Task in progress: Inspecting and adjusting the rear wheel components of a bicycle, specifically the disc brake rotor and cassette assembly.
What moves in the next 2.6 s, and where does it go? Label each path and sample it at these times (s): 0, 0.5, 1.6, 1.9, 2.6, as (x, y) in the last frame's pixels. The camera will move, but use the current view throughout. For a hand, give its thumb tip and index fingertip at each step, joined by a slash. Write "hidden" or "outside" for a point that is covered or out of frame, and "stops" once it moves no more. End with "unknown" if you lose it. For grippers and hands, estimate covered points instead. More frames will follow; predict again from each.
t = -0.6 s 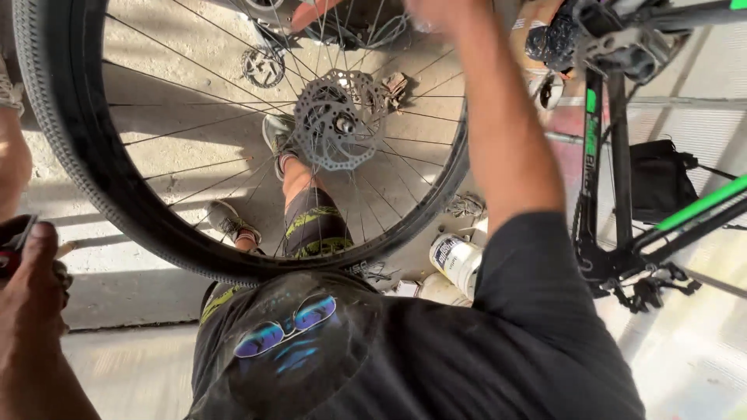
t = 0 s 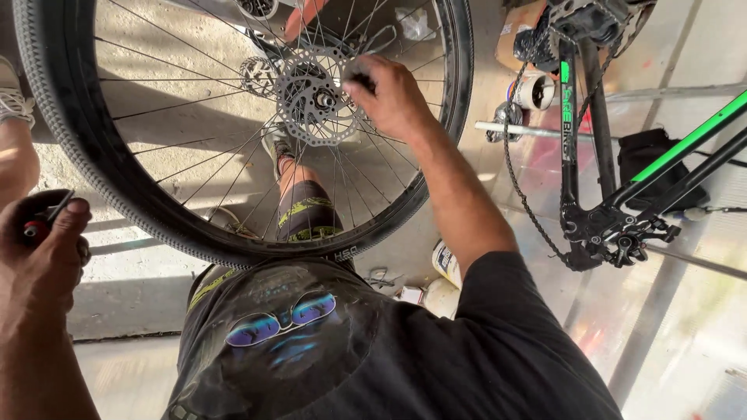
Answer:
red and black multi-tool: (42, 224) (65, 233) (74, 234) stops
left hand: (80, 200)/(62, 199) (99, 213)/(90, 211) stops
right hand: (347, 90)/(346, 81) (333, 89)/(329, 72) stops

